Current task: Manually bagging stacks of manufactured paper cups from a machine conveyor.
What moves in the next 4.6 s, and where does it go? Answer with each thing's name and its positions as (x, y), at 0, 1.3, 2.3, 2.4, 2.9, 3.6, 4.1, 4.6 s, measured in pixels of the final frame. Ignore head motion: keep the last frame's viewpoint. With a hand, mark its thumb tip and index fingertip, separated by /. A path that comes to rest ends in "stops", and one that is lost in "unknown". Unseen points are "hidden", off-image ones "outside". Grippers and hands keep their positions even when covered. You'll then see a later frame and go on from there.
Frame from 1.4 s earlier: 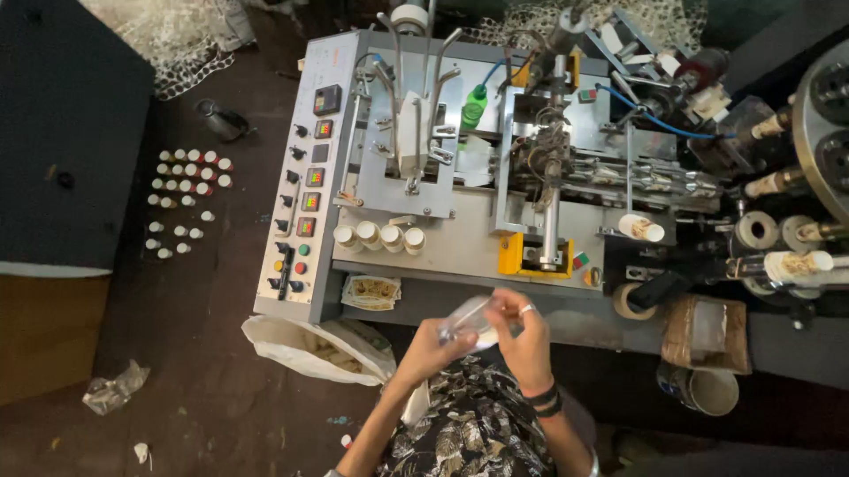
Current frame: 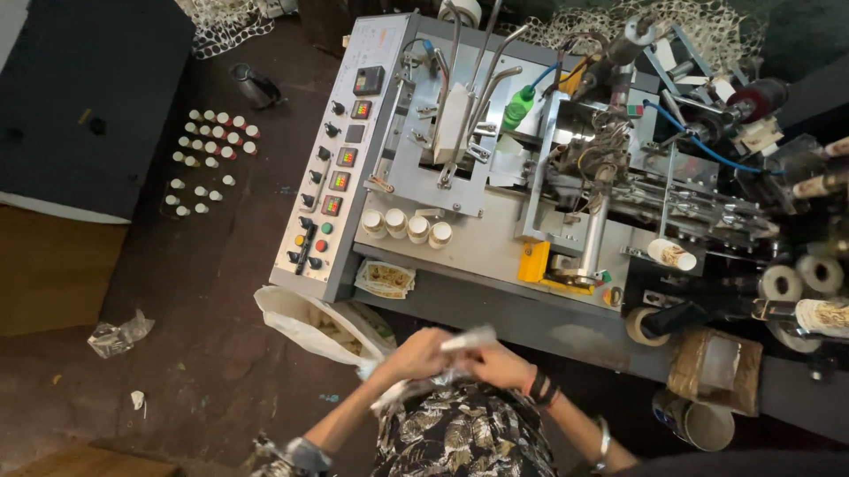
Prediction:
bundle of clear plastic sleeves: (431, 360) (428, 312) (339, 321) (336, 321) (439, 331) (440, 320) (451, 309) (443, 310)
stack of paper cups: (439, 235) (426, 366) hidden hidden hidden hidden hidden hidden
clear plastic sleeve: (467, 342) (429, 359) hidden hidden hidden hidden hidden hidden
clear plastic sleeve: hidden hidden hidden hidden hidden (472, 333) (446, 367) (446, 359)
left hand: (459, 351)/(461, 355) (444, 320)/(448, 320) (335, 335)/(330, 321) (339, 332)/(330, 322) (437, 337)/(443, 302) (461, 318)/(456, 326) (474, 322)/(480, 321) (468, 323)/(469, 330)
right hand: (460, 364)/(451, 357) (452, 325)/(443, 333) (503, 330)/(486, 326) (509, 335)/(493, 330) (451, 330)/(453, 320) (495, 317)/(490, 325) (480, 307)/(468, 308) (476, 322)/(475, 335)

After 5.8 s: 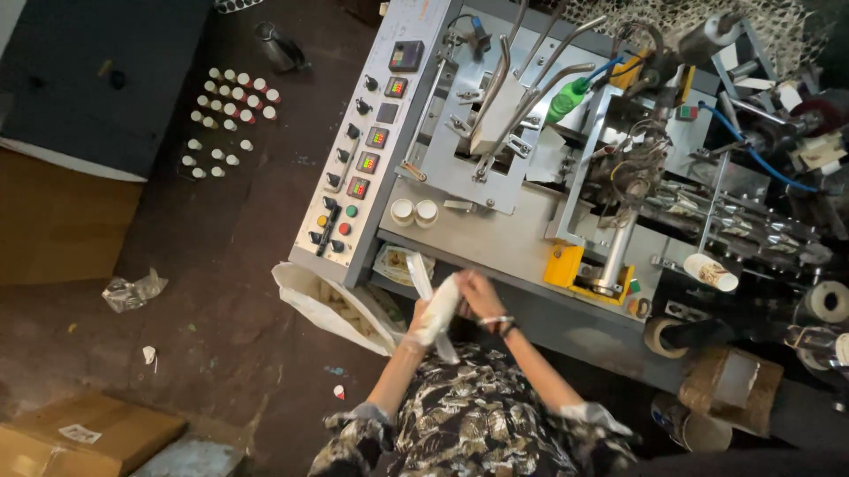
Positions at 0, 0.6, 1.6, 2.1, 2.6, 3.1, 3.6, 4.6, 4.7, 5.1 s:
bundle of clear plastic sleeves: (426, 294) (426, 311) (350, 318) (457, 325) (464, 311) (457, 314) (454, 312) (414, 252) (419, 255) (423, 287)
stack of paper cups: (439, 309) (439, 356) hidden hidden hidden hidden hidden hidden hidden hidden
stack of paper cups: (426, 212) (426, 212) (426, 212) (426, 212) (426, 212) (426, 212) (426, 212) (426, 212) (436, 226) (431, 301)
clear plastic sleeve: (440, 306) (439, 350) hidden hidden hidden hidden hidden hidden hidden hidden
clear plastic sleeve: hidden hidden hidden hidden (493, 318) (495, 346) (468, 348) (439, 238) (438, 237) (437, 295)
left hand: (445, 296)/(454, 293) (446, 323)/(448, 322) (359, 318)/(357, 311) (457, 337)/(454, 303) (485, 325)/(482, 321) (473, 323)/(476, 321) (467, 323)/(461, 332) (430, 227)/(433, 223) (427, 231)/(427, 229) (440, 273)/(446, 270)
right hand: (457, 278)/(453, 281) (462, 305)/(458, 295) (485, 329)/(480, 321) (462, 329)/(462, 325) (507, 320)/(506, 304) (523, 328)/(508, 331) (499, 321)/(494, 330) (440, 197)/(436, 191) (448, 208)/(438, 203) (456, 272)/(450, 273)

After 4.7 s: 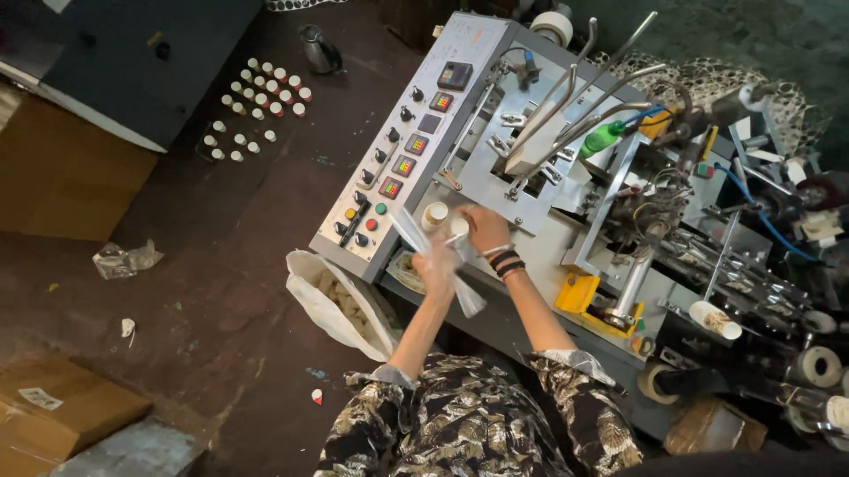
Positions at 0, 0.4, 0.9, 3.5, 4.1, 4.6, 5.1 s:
bundle of clear plastic sleeves: (430, 257) (426, 290) (412, 323) hidden (389, 316) (406, 285) (442, 240)
stack of paper cups: (456, 229) (437, 302) (414, 373) hidden hidden hidden hidden
clear plastic sleeve: (451, 242) (439, 299) (417, 367) hidden hidden hidden hidden
long stack of paper cups: (832, 403) (832, 403) (832, 403) (832, 403) outside (817, 395) (470, 307)
left hand: (441, 235)/(441, 234) (445, 279)/(450, 277) (425, 340)/(425, 332) unknown
right hand: (466, 216)/(457, 210) (462, 279)/(455, 280) (454, 300)/(440, 311) outside outside (804, 411)/(817, 395) (527, 376)/(526, 329)

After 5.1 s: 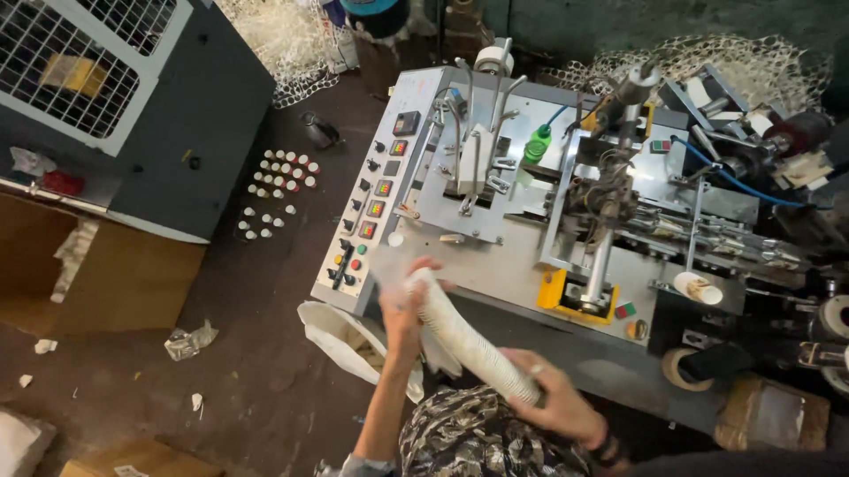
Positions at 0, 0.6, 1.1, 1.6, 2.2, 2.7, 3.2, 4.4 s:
bundle of clear plastic sleeves: (395, 285) (451, 394) (388, 255) (379, 264) (408, 286) (417, 348) (403, 355) (404, 353)
long stack of paper cups: (471, 341) (485, 336) (455, 359) (459, 358) (408, 336) (416, 334) (400, 365) (401, 367)
stack of paper cups: hidden hidden hidden hidden hidden hidden (455, 268) (429, 252)
left hand: (428, 285)/(437, 263) (446, 423)/(455, 402) (408, 255)/(391, 236) (397, 269)/(391, 256) (425, 290)/(429, 259) (435, 383)/(417, 323) (420, 385)/(417, 336) (423, 384)/(413, 338)
right hand: (510, 400)/(503, 353) (536, 284)/(533, 269) (497, 302)/(479, 300) (503, 304)/(480, 301) (436, 342)/(415, 349) (441, 283)/(434, 280) (440, 287)/(437, 279) (424, 258)/(431, 234)

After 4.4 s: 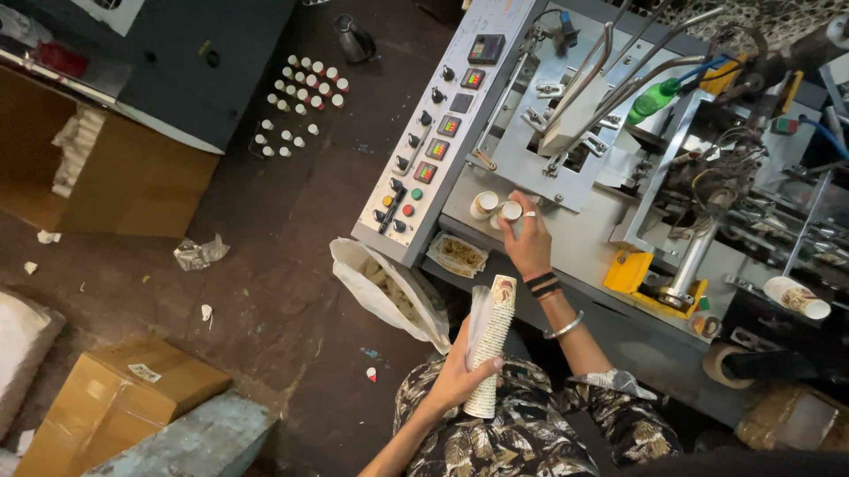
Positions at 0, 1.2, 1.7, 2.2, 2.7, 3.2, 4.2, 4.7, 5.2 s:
bundle of clear plastic sleeves: (476, 325) (487, 329) (488, 327) (494, 326) (464, 307) (428, 314) (455, 307) (487, 318) (458, 326)
long stack of paper cups: (491, 347) (502, 352) (501, 351) (545, 329) (524, 306) (457, 318) (498, 317) (604, 340) (828, 310)
left hand: (502, 362)/(483, 308) (507, 375)/(497, 313) (508, 373)/(500, 313) (507, 378)/(509, 336) (494, 328)/(495, 316) (455, 314)/(459, 300) (478, 301)/(490, 303) (506, 318)/(514, 312) (471, 308)/(482, 308)
right hand: (500, 219)/(515, 194) (503, 212)/(527, 179) (503, 220)/(533, 190) (579, 306)/(575, 286) (529, 300)/(531, 278) (511, 229)/(533, 216) (506, 316)/(510, 284) (553, 341)/(566, 328) (784, 289)/(831, 297)

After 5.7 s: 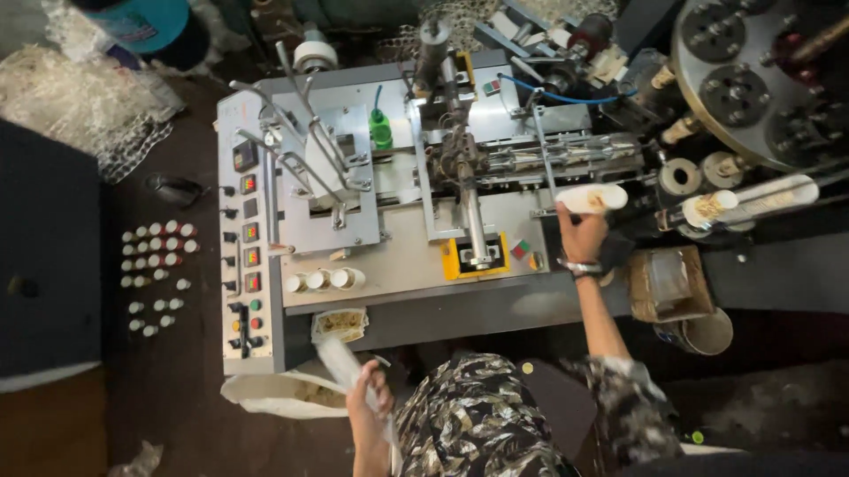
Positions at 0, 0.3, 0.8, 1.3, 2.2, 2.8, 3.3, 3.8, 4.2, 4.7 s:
bundle of clear plastic sleeves: (358, 384) (404, 339) (380, 360) (334, 404) (379, 363) (409, 335) (434, 335) (431, 326) (423, 334) (418, 342)
clear plastic sleeve: hidden hidden hidden hidden hidden hidden (462, 324) (448, 348) (447, 375) (431, 399)
long stack of paper cups: (600, 199) (511, 305) (405, 324) (381, 270) (373, 271) stops
short stack of paper cups: (570, 200) (466, 317) (386, 356) (331, 378) (410, 300) (429, 259) stops
left hand: (361, 372)/(373, 364) (409, 339)/(419, 324) (380, 349)/(409, 352) (327, 378)/(345, 365) (386, 350)/(395, 337) (406, 362)/(372, 325) (450, 336)/(450, 342) (462, 324)/(466, 324) (446, 337)/(433, 327) (448, 364)/(449, 365)
right hand: (557, 204)/(571, 197) (465, 331)/(472, 297) (401, 352)/(402, 319) (382, 276)/(395, 257) (407, 304)/(420, 281) (425, 326)/(411, 325) (467, 317)/(466, 317) (461, 315)/(442, 304) (468, 306)/(472, 326) (447, 347)/(442, 345)

